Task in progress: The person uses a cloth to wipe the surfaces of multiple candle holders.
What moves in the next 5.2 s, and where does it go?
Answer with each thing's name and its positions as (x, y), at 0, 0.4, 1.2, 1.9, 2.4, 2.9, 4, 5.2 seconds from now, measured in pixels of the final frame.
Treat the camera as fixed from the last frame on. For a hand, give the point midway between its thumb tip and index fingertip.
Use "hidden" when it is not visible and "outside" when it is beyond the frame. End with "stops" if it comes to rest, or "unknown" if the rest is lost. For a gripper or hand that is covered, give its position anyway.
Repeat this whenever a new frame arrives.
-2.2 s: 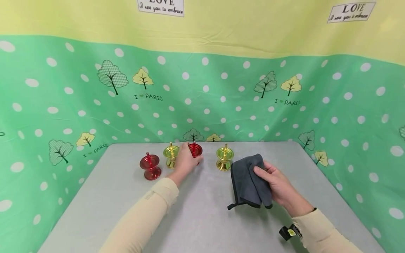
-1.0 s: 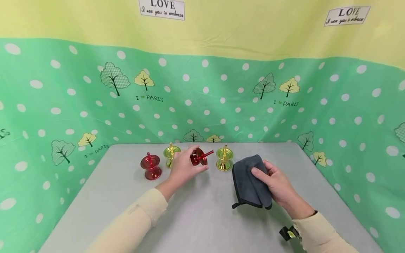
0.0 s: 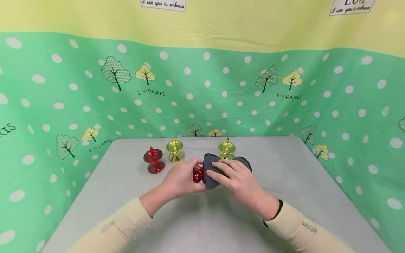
dark gray cloth: (223, 171) (219, 174) (246, 158) (219, 176) (218, 177) (223, 176) (220, 171) (216, 177)
red metal candle holder: (199, 174) (200, 175) (186, 171) (197, 177) (199, 171) (201, 175) (201, 170) (198, 177)
left hand: (204, 178) (206, 178) (191, 167) (202, 170) (204, 167) (201, 169) (205, 166) (201, 171)
right hand: (210, 178) (207, 180) (233, 158) (208, 181) (207, 181) (211, 179) (211, 174) (207, 184)

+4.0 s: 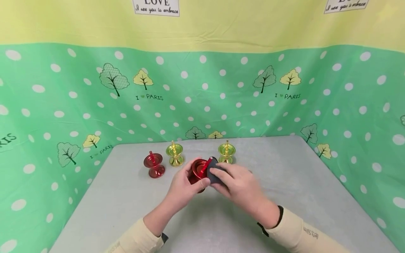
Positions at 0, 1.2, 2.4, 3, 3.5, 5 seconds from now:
dark gray cloth: (218, 174) (214, 180) (224, 168) (216, 175) (224, 184) (225, 188)
red metal candle holder: (199, 173) (196, 180) (203, 169) (197, 176) (198, 182) (200, 174)
left hand: (203, 169) (199, 174) (202, 164) (199, 171) (200, 176) (202, 172)
right hand: (209, 177) (204, 187) (207, 171) (207, 184) (210, 187) (210, 175)

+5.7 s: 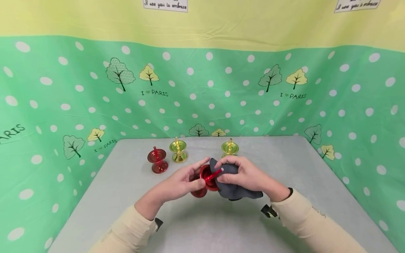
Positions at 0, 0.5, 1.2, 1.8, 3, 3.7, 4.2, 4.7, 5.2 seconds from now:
dark gray cloth: (233, 183) (232, 183) (235, 171) (209, 182) (213, 176) (216, 178) (211, 180) (214, 182) (219, 183)
red metal candle holder: (206, 180) (208, 170) (204, 168) (199, 156) (196, 155) (198, 155) (199, 157) (202, 157) (201, 160)
left hand: (207, 171) (210, 170) (203, 161) (197, 156) (193, 153) (197, 155) stops
right hand: (215, 175) (219, 167) (222, 156) (206, 169) (205, 168) (206, 166) (204, 169) (207, 166) (208, 166)

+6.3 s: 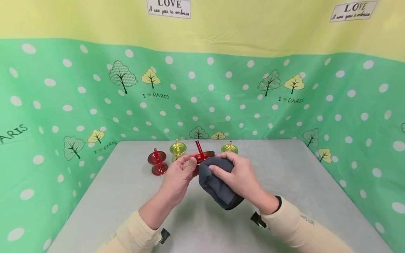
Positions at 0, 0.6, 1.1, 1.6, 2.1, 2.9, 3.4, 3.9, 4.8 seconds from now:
right hand: (210, 165) (210, 166) (212, 168) (211, 171) (214, 169) (209, 178) (206, 180) unknown

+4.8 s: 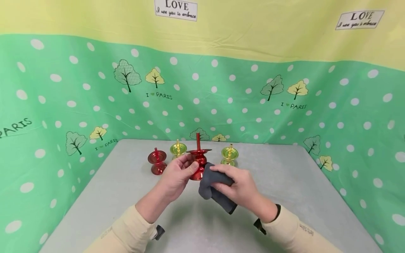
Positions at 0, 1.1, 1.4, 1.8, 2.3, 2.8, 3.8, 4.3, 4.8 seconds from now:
dark gray cloth: (217, 187) (208, 184) (207, 186) (210, 179) (212, 185) (212, 186) (213, 189) (223, 193) (241, 197)
right hand: (207, 180) (203, 182) (202, 184) (204, 179) (206, 182) (204, 183) (206, 184) (212, 178) (226, 184)

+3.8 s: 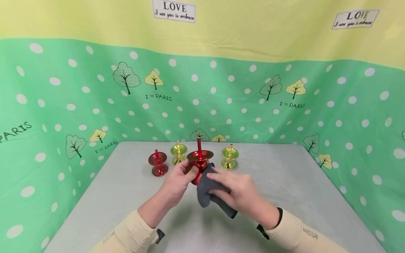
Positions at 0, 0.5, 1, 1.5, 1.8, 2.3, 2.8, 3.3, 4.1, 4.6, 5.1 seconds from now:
dark gray cloth: (214, 189) (224, 193) (242, 197) (254, 194) (256, 192) (257, 193) (252, 194) (253, 194) (251, 195) (250, 195) (248, 190)
red metal candle holder: (201, 164) (199, 162) (199, 163) (205, 158) (207, 156) stops
left hand: (200, 163) (197, 161) (198, 161) (203, 159) (204, 157) (205, 157) (208, 158) (197, 159) (175, 149) (179, 149) (182, 156)
right hand: (206, 184) (213, 178) (227, 184) (240, 180) (243, 177) (243, 180) (239, 180) (240, 179) (237, 182) (237, 181) (237, 176)

